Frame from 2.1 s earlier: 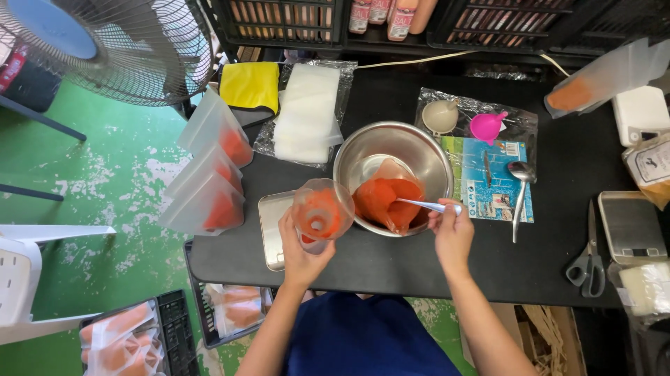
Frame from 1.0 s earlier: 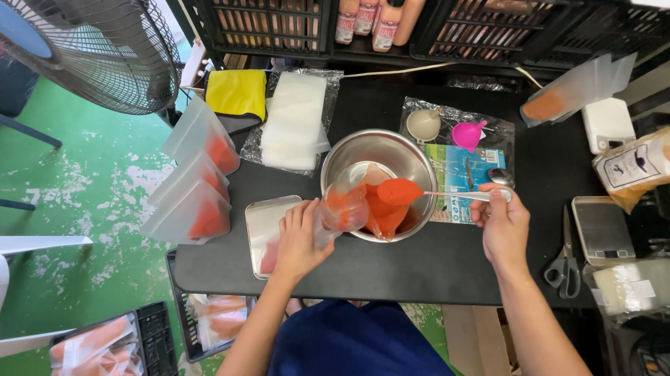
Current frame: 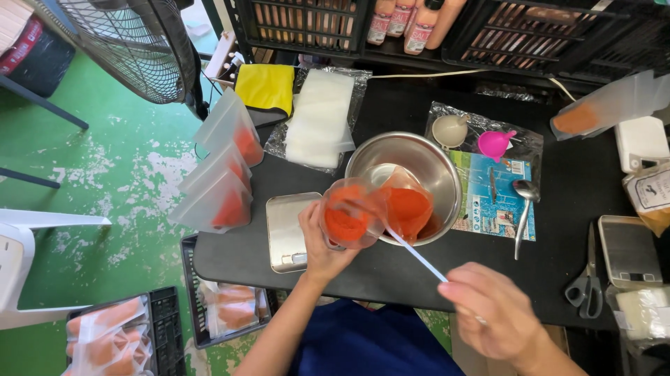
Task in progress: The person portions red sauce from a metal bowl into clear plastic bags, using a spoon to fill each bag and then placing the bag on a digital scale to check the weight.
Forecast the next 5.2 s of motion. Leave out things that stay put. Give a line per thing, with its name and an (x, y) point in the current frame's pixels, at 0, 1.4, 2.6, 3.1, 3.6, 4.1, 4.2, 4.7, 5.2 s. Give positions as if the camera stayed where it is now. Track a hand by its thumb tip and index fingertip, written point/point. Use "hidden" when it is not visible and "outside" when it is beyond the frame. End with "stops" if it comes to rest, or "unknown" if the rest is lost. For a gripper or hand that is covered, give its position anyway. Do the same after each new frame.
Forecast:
long metal spoon: (406, 247) (461, 219) (336, 223) (438, 209) (425, 213) (437, 221) (443, 223) (463, 215) (358, 186)
clear plastic funnel: (352, 214) (350, 201) (312, 201) (283, 207) (273, 204) (277, 208) (280, 208) (282, 207) (288, 203)
translucent plastic pouch: (333, 240) (326, 230) (302, 231) (283, 236) (291, 228) (294, 233) (294, 233) (298, 230) (286, 226)
left hand: (371, 239)/(323, 201) (341, 234)/(326, 195) (332, 233)/(273, 190) (304, 232)/(255, 193) (299, 228)/(246, 188) (303, 232)/(249, 192) (304, 234)/(250, 193) (303, 231)/(257, 191) (308, 232)/(252, 178)
right hand: (463, 310)/(445, 286) (513, 232)/(500, 222) (365, 262)/(354, 250) (511, 245)/(500, 230) (440, 223)/(434, 217) (476, 234)/(468, 225) (486, 239)/(478, 230) (525, 226)/(511, 225) (420, 175)/(402, 172)

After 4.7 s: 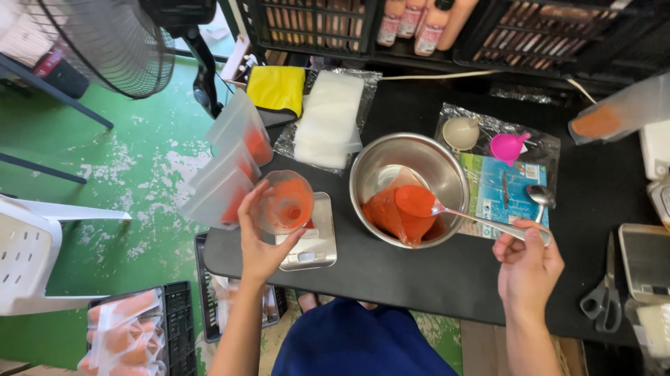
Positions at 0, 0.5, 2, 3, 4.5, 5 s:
long metal spoon: (467, 216) (358, 184) (336, 207) (511, 221) (349, 219) (357, 222)
clear plastic funnel: (283, 203) (294, 198) (290, 198) (382, 211) (387, 208) (387, 208)
translucent plastic pouch: (300, 227) (290, 223) (294, 227) (295, 218) (325, 222) (332, 223)
left hand: (303, 227)/(259, 187) (309, 229)/(255, 175) (308, 234)/(248, 177) (395, 236)/(360, 193) (322, 220)/(322, 227) (325, 218)/(327, 221)
right hand: (530, 229)/(516, 228) (419, 173)/(402, 171) (386, 218)/(369, 210) (578, 246)/(564, 237) (342, 217)/(346, 226) (370, 219)/(365, 221)

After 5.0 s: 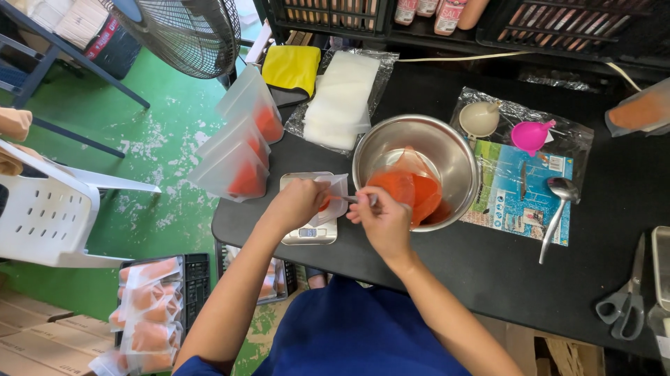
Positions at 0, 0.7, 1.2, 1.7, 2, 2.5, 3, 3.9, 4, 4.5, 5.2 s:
long metal spoon: (349, 198) (441, 213) (461, 205) (439, 206) (466, 201) (361, 194) (343, 193) (351, 198) (355, 200) (407, 213) (458, 204)
translucent plastic pouch: (329, 201) (304, 189) (290, 187) (287, 186) (288, 187) (336, 197) (325, 199) (332, 198) (333, 197) (321, 192) (300, 187)
left hand: (322, 195)/(325, 199) (300, 178)/(305, 177) (283, 174)/(282, 171) (274, 172)/(274, 171) (282, 183)/(285, 175) (325, 191)/(328, 196) (324, 194)/(329, 192) (324, 195)/(330, 191) (325, 193)/(330, 190) (309, 184)/(314, 182) (282, 173)/(281, 168)
right hand: (362, 197)/(357, 199) (505, 219)/(490, 216) (501, 215)/(491, 212) (465, 216)/(456, 213) (525, 214)/(511, 211) (373, 181)/(373, 190) (338, 186)/(340, 195) (361, 195)/(355, 199) (375, 197)/(368, 202) (455, 214)/(442, 216) (493, 214)/(481, 212)

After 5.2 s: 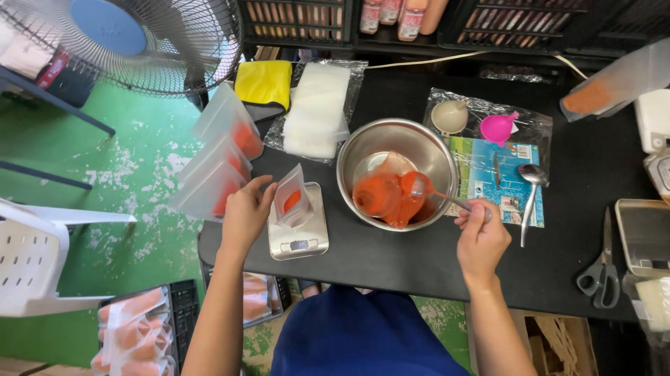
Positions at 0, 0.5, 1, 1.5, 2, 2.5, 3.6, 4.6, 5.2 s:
long metal spoon: (448, 198) (436, 195) (412, 217) (420, 222) stops
translucent plastic pouch: (292, 198) (292, 198) (292, 198) (292, 202) (308, 241) (285, 242) (211, 227) stops
translucent plastic pouch: hidden hidden hidden hidden hidden hidden hidden (354, 132) (321, 157)
left hand: (273, 187)/(271, 182) (271, 190)/(270, 185) (285, 218)/(261, 201) (298, 220)/(282, 201) (294, 209)/(304, 219) (266, 211)/(278, 224) (300, 161)/(293, 170) (367, 176)/(362, 173) (325, 182)/(334, 186)
right hand: (481, 204)/(469, 204) (468, 203)/(457, 202) (428, 210)/(430, 196) (285, 223)/(285, 218) (289, 202)/(304, 201) (315, 221)/(323, 228) (386, 237)/(379, 240) (361, 166)/(350, 182) (331, 179)/(328, 184)

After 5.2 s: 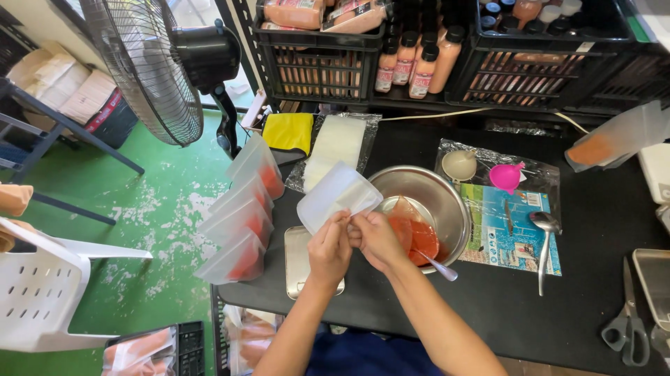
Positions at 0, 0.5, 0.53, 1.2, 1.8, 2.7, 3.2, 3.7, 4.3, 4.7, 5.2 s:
long metal spoon: (428, 258) (428, 258) (428, 258) (428, 258) (428, 258) (428, 258) (428, 258) (428, 258) (427, 242) (429, 238) (426, 247)
clear plastic funnel: (396, 231) (396, 231) (396, 231) (396, 231) (396, 231) (396, 231) (388, 237) (383, 237) (340, 245) (334, 250) (335, 252)
translucent plastic pouch: (338, 197) (330, 211) (333, 211) (342, 224) (356, 231) (343, 267) (330, 278) (344, 261) (330, 275) (326, 280) (324, 281)
left hand: (342, 220)/(350, 223) (322, 214)/(321, 220) (319, 215)/(318, 220) (292, 221)/(288, 217) (309, 233)/(312, 230) (304, 256)/(280, 236) (333, 279)/(334, 264) (364, 284)/(335, 234) (355, 280)/(323, 233) (348, 279)/(316, 239) (347, 282)/(315, 240)
right hand: (346, 218)/(344, 222) (335, 225)/(340, 228) (336, 222)/(343, 220) (380, 239)/(375, 214) (393, 247)/(388, 207) (369, 275)/(364, 251) (385, 262)/(385, 251) (395, 273)/(395, 264) (426, 243)/(422, 239) (429, 242)/(423, 234) (426, 251)/(423, 242)

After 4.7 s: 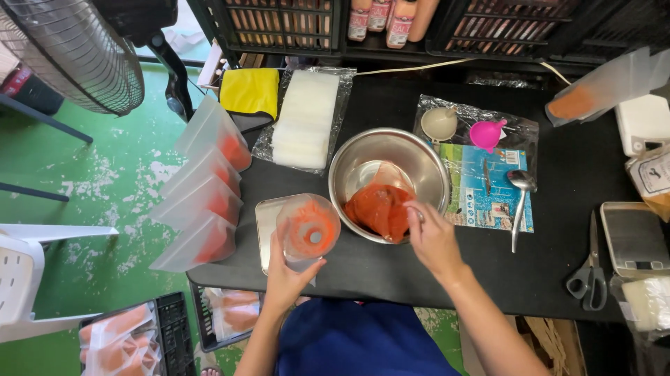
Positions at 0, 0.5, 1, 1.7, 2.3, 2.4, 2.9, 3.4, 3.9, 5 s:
long metal spoon: (409, 210) (407, 218) (406, 204) (424, 199) (449, 208) (444, 208) (446, 204) (386, 215) (342, 267) (406, 226)
clear plastic funnel: (309, 227) (309, 228) (314, 229) (317, 229) (320, 230) (322, 230) (336, 217) (349, 212) (318, 224) (294, 231)
translucent plastic pouch: (301, 261) (299, 262) (302, 261) (304, 261) (305, 260) (306, 261) (288, 250) (327, 237) (301, 253) (290, 265)
left hand: (325, 259)/(288, 217) (323, 262)/(287, 218) (326, 262)/(291, 217) (328, 264)/(292, 219) (330, 265)/(296, 220) (331, 265)/(297, 221) (328, 255)/(300, 211) (352, 245)/(313, 201) (330, 251)/(279, 218) (312, 252)/(264, 224)
right hand: (410, 213)/(403, 204) (406, 222)/(403, 212) (429, 204)/(417, 202) (457, 197)/(445, 196) (483, 206)/(470, 206) (479, 206)/(467, 206) (489, 203)/(475, 199) (416, 218)/(399, 220) (367, 299)/(353, 286) (410, 223)/(404, 221)

